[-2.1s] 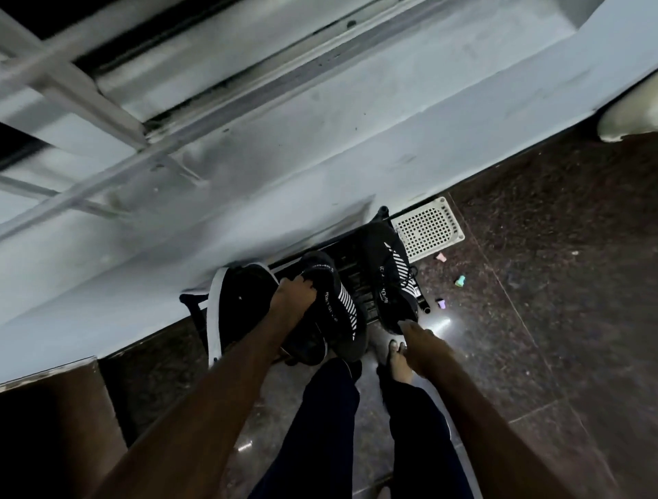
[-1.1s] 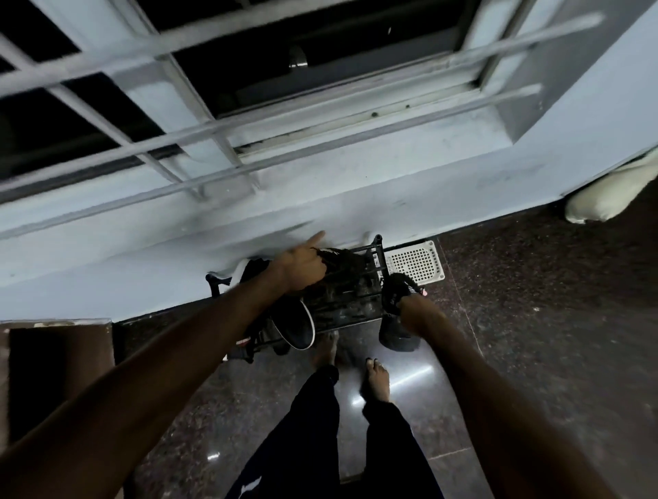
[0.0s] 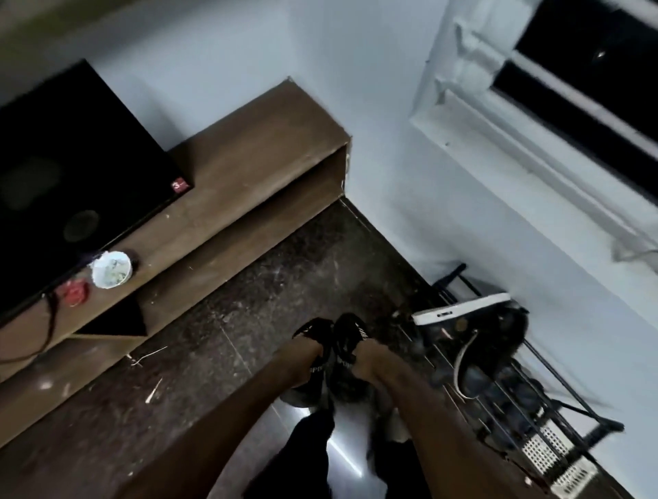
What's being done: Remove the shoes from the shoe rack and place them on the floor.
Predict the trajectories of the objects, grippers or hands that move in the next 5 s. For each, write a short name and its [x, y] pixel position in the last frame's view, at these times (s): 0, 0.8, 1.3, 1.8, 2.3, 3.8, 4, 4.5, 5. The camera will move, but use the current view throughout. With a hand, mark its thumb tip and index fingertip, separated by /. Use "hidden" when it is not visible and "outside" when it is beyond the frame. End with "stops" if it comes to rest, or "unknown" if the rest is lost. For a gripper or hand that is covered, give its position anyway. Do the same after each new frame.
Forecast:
black shoe with white stripes: [311, 355] [314, 300] [314, 309] stops
black shoe with white stripes: [350, 350] [339, 298] [336, 308] stops
black sneaker with white sole: [463, 317] [463, 317] [463, 317] [463, 317] [453, 313] [454, 333] [452, 340] [409, 391] [344, 415]
black sneaker with white sole: [488, 352] [488, 352] [488, 352] [488, 352] [488, 351] [490, 392] [494, 400] [460, 427] [385, 437]
left hand: [307, 367]/[317, 358] [313, 319]/[314, 315] [346, 329]/[348, 321] [430, 357]/[445, 354] [434, 345]/[429, 348] [456, 386]/[455, 379] [447, 388]/[447, 380] [406, 424]/[408, 404] [345, 446]/[344, 433]
right hand: [353, 365]/[355, 358] [335, 316]/[335, 317] unknown

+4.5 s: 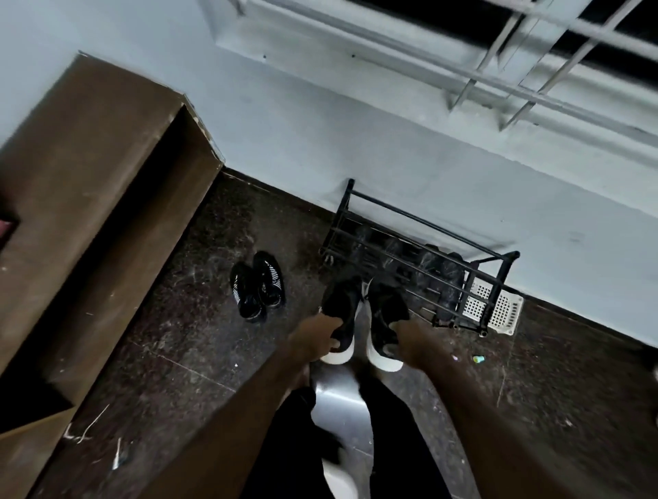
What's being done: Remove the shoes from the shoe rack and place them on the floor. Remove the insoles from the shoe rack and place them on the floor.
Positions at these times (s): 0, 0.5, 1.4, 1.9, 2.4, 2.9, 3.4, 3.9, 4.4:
black sneaker with white sole: [339, 314] [299, 367] [299, 307] [302, 312] [306, 318] stops
black sneaker with white sole: [386, 319] [335, 365] [324, 312] [326, 315] [329, 324] stops
dusty black insole: [359, 247] [359, 247] [359, 247] [359, 247] [359, 247] [359, 247] [351, 256] [348, 317] [359, 326]
left hand: [337, 342]/[335, 325] [299, 393]/[295, 382] [299, 345]/[303, 337] unknown
right hand: [385, 347]/[393, 335] [336, 387]/[341, 370] [324, 344]/[324, 342] [318, 310]/[324, 313] [349, 318]/[350, 326] [353, 296]/[350, 301] [349, 290]/[347, 290] [352, 349]/[351, 353] [363, 354]/[362, 358]

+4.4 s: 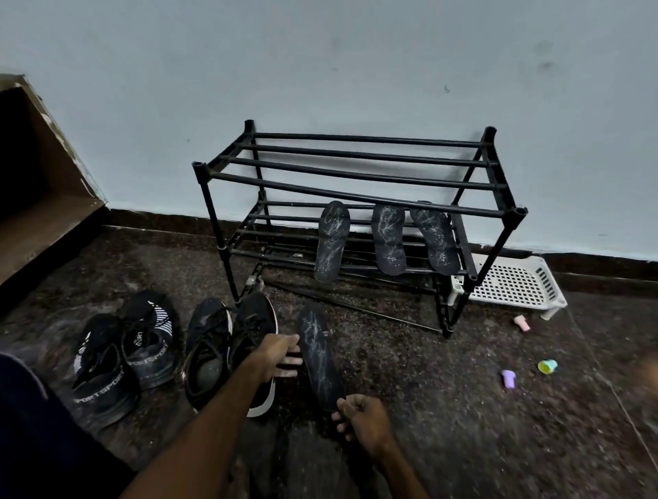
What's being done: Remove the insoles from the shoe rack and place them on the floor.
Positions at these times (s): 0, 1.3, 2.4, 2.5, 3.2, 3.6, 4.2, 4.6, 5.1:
dusty black insole: [331, 241] [331, 247] [360, 368] [359, 371] [355, 376] stops
dusty black insole: [389, 240] [389, 240] [389, 240] [389, 240] [389, 240] [386, 254] [398, 350] [395, 383] [392, 381]
left hand: [298, 340]/[298, 344] [287, 284]/[295, 283] [339, 334]/[339, 351] [343, 338]/[340, 353] [320, 276]/[332, 275] [313, 294]/[325, 295] [379, 310]/[382, 330] [392, 345]/[379, 361] [385, 310]/[388, 317]
right hand: [340, 403]/[339, 412] [328, 284]/[325, 288] [372, 414]/[370, 423] [372, 417]/[372, 431] [393, 272]/[382, 287] [389, 295]/[380, 296] [423, 414]/[418, 426] [413, 437]/[405, 449] [428, 353]/[416, 363]

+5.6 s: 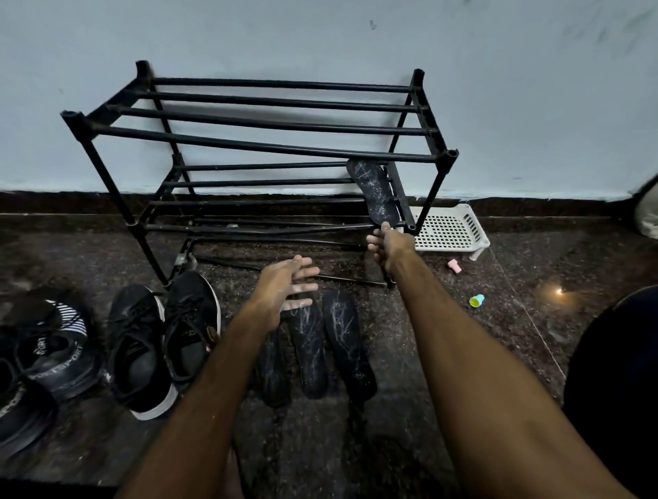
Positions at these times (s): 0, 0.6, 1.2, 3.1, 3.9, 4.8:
dusty black insole: [374, 192] [369, 253] [398, 344] stops
small white cloth: hidden hidden hidden [418, 207] [433, 207] [416, 341]
left hand: [298, 258]/[312, 263] [334, 261]/[343, 271] [386, 316]/[378, 331] [445, 264]/[438, 255] [426, 279]/[426, 268] [378, 331]/[374, 335]
right hand: [383, 224]/[373, 233] [388, 312]/[377, 316] [411, 390]/[403, 400] [417, 204]/[415, 215] [436, 206]/[429, 209] [414, 339]/[417, 337]

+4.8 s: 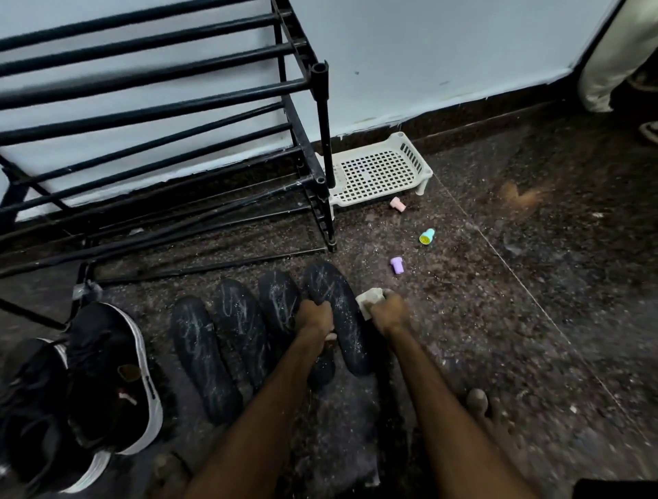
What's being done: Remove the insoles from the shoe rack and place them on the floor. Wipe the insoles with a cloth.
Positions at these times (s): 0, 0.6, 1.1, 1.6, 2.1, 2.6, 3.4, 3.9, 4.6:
dusty black insole: [340, 314] [353, 293] [329, 313] [335, 313] [335, 294] [367, 323] [340, 300] [341, 290] [356, 305]
small white cloth: [370, 301] [393, 288] [415, 270] [380, 267] [369, 305] [378, 234] [386, 319] [401, 349] [463, 362]
left hand: [325, 305]/[324, 310] [313, 255]/[323, 260] [277, 223]/[339, 227] [292, 216]/[355, 223] [282, 205]/[341, 204] [334, 222]/[383, 229] [293, 215]/[345, 211] [296, 212]/[346, 208] [313, 214]/[366, 213]
right hand: [367, 301]/[371, 297] [369, 297]/[373, 282] [403, 268]/[398, 255] [394, 279]/[380, 260] [388, 322]/[374, 309] [394, 248]/[384, 223] [398, 333]/[388, 321] [406, 353]/[401, 349] [460, 352]/[461, 354]

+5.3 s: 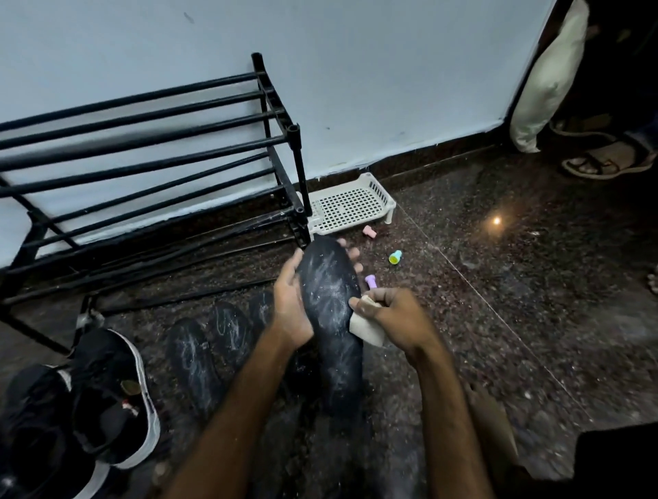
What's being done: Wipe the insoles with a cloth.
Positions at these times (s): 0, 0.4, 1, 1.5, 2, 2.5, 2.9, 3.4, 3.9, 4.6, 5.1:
dusty black insole: [333, 314] [348, 313] [358, 313] [346, 320] [354, 328] [350, 329] [351, 332] [350, 337] [352, 334] [347, 330] [349, 326]
small white cloth: [368, 322] [382, 319] [393, 318] [391, 320] [368, 259] [359, 254] [356, 252] [339, 264] [361, 269] [335, 278] [356, 264]
left hand: [306, 251]/[343, 253] [334, 288]/[349, 292] [331, 273]/[344, 269] [309, 260]/[360, 267] [329, 260]/[374, 267] [321, 260]/[366, 267] [325, 262]/[371, 270] [315, 257]/[362, 264] [322, 260]/[369, 273] [308, 253]/[366, 266] [315, 252]/[368, 265]
right hand: [349, 299]/[359, 319] [366, 298]/[374, 311] [371, 296]/[378, 309] [379, 304]/[380, 305] [374, 272]/[371, 255] [363, 261]/[363, 247] [362, 257]/[357, 243] [350, 270]/[338, 259] [370, 272]/[360, 260] [343, 277]/[332, 271] [363, 268]/[355, 257]

